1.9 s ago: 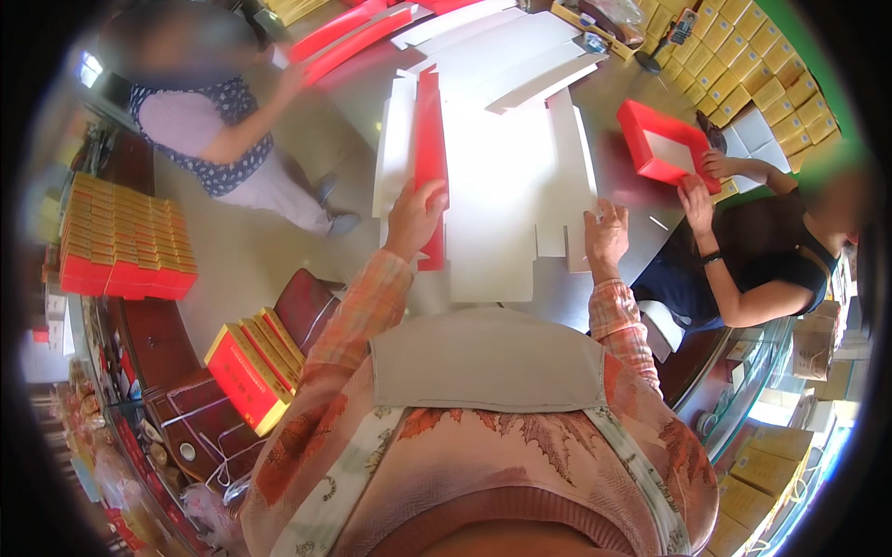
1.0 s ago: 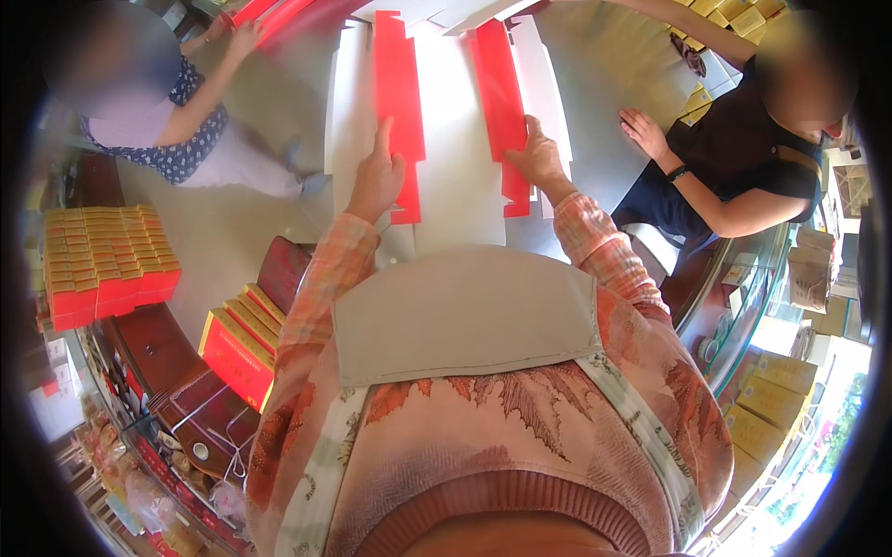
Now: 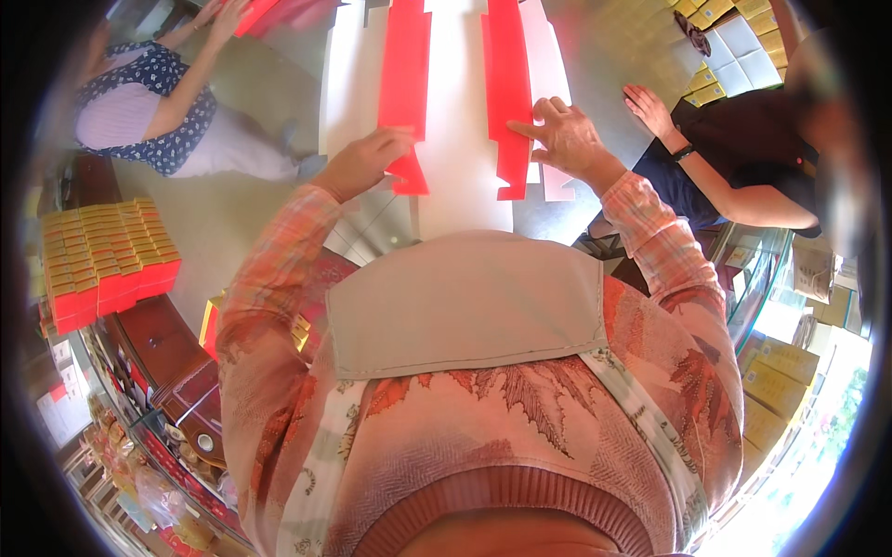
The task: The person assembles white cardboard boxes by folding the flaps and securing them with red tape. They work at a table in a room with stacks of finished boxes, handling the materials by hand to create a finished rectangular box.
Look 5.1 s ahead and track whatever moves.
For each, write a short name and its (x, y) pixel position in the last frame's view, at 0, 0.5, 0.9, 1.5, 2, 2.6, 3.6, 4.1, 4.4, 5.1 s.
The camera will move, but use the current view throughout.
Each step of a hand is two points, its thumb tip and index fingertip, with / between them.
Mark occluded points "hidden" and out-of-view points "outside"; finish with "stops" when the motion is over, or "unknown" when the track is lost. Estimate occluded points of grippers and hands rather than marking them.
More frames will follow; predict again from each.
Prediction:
red and white cardboard box: (459, 81) (453, 59) (454, 63) (453, 69) (439, 81) (431, 84) (434, 74) stops
left hand: (394, 167)/(412, 143) (417, 117)/(415, 103) (437, 147)/(435, 126) (437, 151)/(443, 126) (413, 167)/(423, 154) (396, 190)/(413, 160) (406, 159)/(423, 146) (415, 160)/(422, 144) (412, 142)/(410, 128) (423, 143)/(426, 120)
right hand: (536, 151)/(517, 122) (498, 115)/(507, 113) (490, 129)/(492, 129) (483, 146)/(484, 145) (478, 155)/(469, 151) (469, 151)/(463, 148) (483, 152)/(468, 144) (487, 151)/(477, 138) (478, 137)/(483, 124) (473, 145)/(470, 120)

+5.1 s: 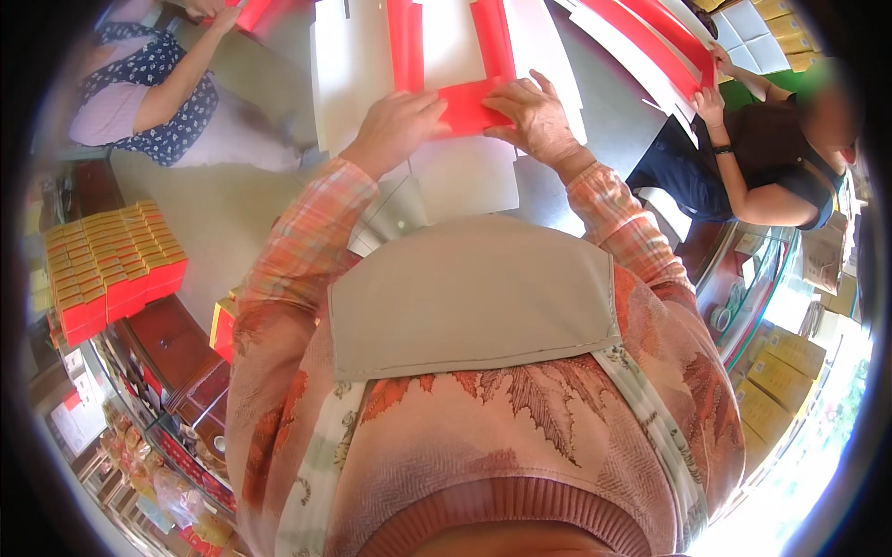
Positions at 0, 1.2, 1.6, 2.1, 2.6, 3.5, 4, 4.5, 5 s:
red and white cardboard box: (449, 49) (450, 58) (459, 62) (439, 81) (442, 86) (438, 84) (430, 77) (431, 75) (430, 88)
left hand: (440, 128)/(442, 103) (460, 139)/(455, 131) (457, 146)/(458, 143) (454, 187)/(467, 147) (449, 176)/(455, 147) (425, 158)/(435, 126) (371, 130)/(396, 74) (357, 110)/(374, 69) (459, 198)/(453, 163)
right hand: (492, 129)/(489, 103) (499, 136)/(495, 123) (507, 130)/(503, 134) (520, 137)/(499, 137) (490, 160)/(479, 152) (486, 165)/(477, 146) (489, 169)/(475, 148) (486, 163)/(475, 148) (490, 171)/(476, 150)

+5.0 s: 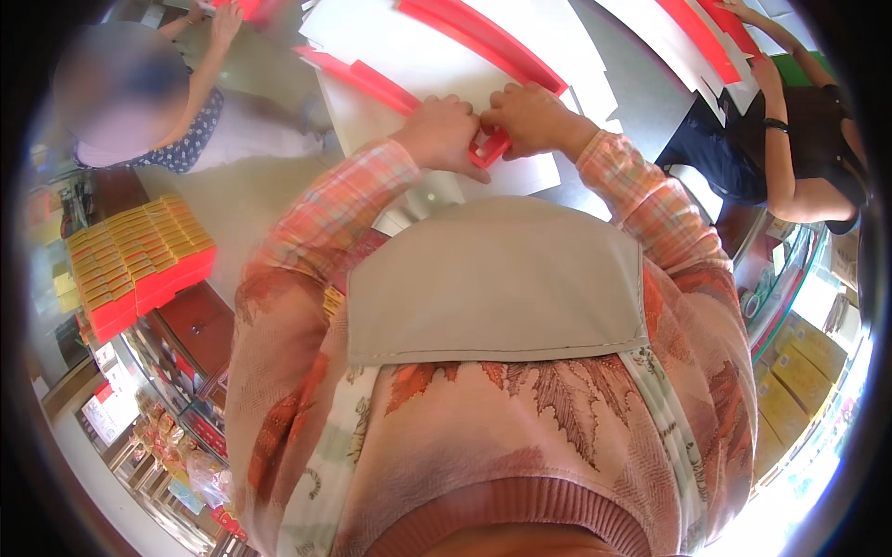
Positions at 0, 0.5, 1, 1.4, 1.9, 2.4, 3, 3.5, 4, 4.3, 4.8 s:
red and white cardboard box: (439, 70) (436, 71) (434, 68) (449, 65) (461, 71) (450, 85) (463, 87) (470, 90) (473, 93) (471, 94) (461, 73)
left hand: (476, 183)/(470, 146) (463, 165)/(463, 153) (457, 156)/(461, 158) (470, 161)/(472, 150) (419, 177)/(422, 144) (401, 165)/(389, 133) (429, 192)/(428, 162) (411, 189)/(415, 169) (412, 186)/(409, 177) (415, 185)/(415, 167) (368, 144)/(380, 123)
right hand: (508, 153)/(493, 131) (511, 154)/(492, 140) (514, 148)/(488, 150) (508, 156)/(489, 145) (465, 157)/(467, 149) (533, 107)/(521, 68) (471, 173)/(448, 154) (477, 181)/(442, 164) (478, 184)/(437, 175) (473, 184)/(433, 172) (558, 109)/(556, 97)

